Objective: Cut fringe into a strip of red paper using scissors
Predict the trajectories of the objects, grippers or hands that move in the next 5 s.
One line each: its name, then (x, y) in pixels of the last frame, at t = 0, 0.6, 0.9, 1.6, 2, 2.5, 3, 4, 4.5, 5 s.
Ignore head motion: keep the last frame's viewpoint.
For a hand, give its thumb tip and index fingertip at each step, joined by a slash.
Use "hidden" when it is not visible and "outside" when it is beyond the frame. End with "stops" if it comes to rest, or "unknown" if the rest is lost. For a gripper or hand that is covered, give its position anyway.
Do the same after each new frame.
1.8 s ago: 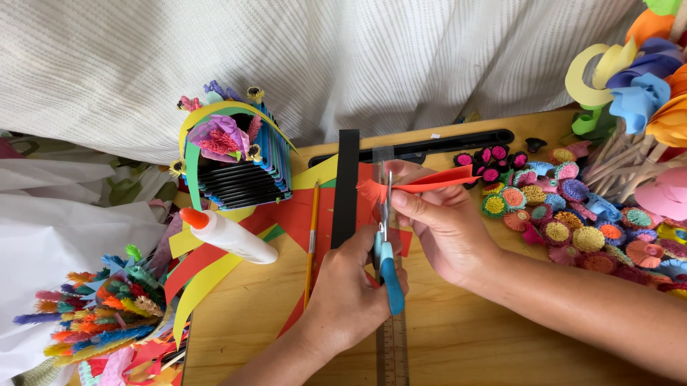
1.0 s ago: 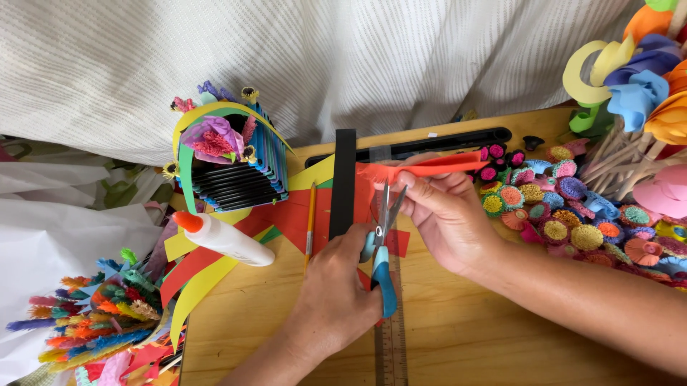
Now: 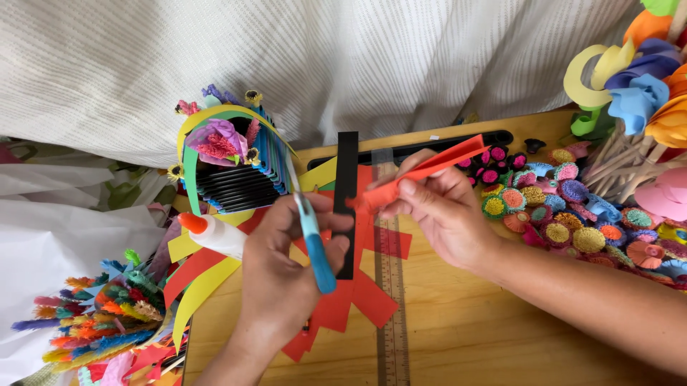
blue-handled scissors: (303, 206) (301, 202) (310, 197) (311, 199) (312, 199) (315, 201) (321, 204) (315, 203) (377, 244) (378, 239)
folded red paper strip with fringe: (419, 174) (398, 203) (397, 203) (397, 204) (397, 210) (399, 220) (395, 216) (403, 213) (437, 164) (431, 176)
left hand: (345, 240)/(330, 212) (349, 234)/(340, 210) (351, 243)/(341, 210) (353, 237)/(336, 209) (354, 237)/(339, 208) (351, 239)/(336, 209) (356, 241)/(343, 212) (354, 232)/(330, 203) (374, 292)/(361, 265) (389, 279)/(373, 256)
right hand: (404, 186)/(397, 182) (386, 223)/(384, 218) (386, 216)/(383, 213) (383, 217)/(375, 217) (378, 229)/(367, 224) (372, 243)/(366, 234) (372, 243)/(364, 232) (372, 227)/(370, 220) (416, 172)/(420, 159) (409, 183)/(411, 171)

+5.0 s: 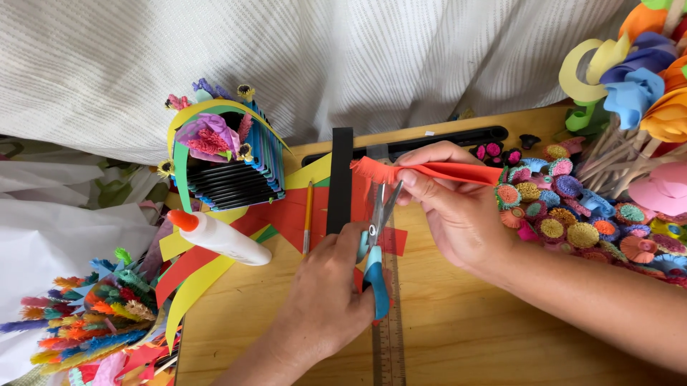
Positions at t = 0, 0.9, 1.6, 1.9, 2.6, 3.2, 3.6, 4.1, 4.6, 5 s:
folded red paper strip with fringe: (427, 172) (418, 180) (415, 185) stops
left hand: (384, 276)/(369, 253) (387, 274)/(371, 243) (385, 269)/(373, 227) (384, 268)/(371, 232) (385, 267)/(373, 230) (384, 268)/(372, 235) (384, 267)/(366, 247) (383, 267)/(371, 232) (374, 272)/(369, 239) (380, 267)/(368, 248)
right hand: (405, 178)/(407, 166) (402, 188)/(402, 179) (398, 192)/(403, 183) stops

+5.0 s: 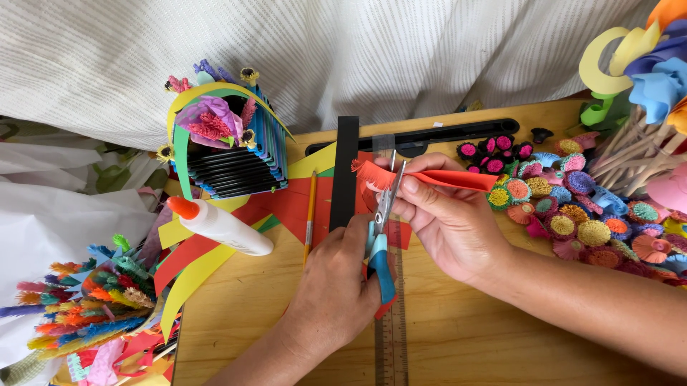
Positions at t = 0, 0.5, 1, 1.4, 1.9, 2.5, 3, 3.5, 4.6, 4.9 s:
blue-handled scissors: (379, 223) (379, 222) (380, 221) (379, 221) (382, 232) (297, 199) (324, 197) (332, 199) (324, 192) (324, 191)
folded red paper strip with fringe: (424, 177) (425, 177) (424, 177) (424, 177) (433, 161) (406, 185) (394, 213) (388, 216) (381, 210) (381, 210)
left hand: (387, 261)/(374, 241) (387, 259)/(376, 235) (379, 258)/(370, 246) (377, 260)/(372, 241) (402, 276)/(397, 242) (351, 222)/(326, 191) (357, 221)/(339, 192) (358, 226)/(342, 196) (353, 221)/(338, 191) (352, 221)/(337, 189)
right hand: (407, 185)/(410, 177) (406, 185)/(412, 176) (405, 185)/(411, 175) (406, 186)/(411, 175) (416, 167)/(413, 156) (390, 198)/(383, 179) (370, 230)/(363, 212) (373, 231)/(361, 224) (385, 225)/(361, 179) (376, 226)/(359, 200)

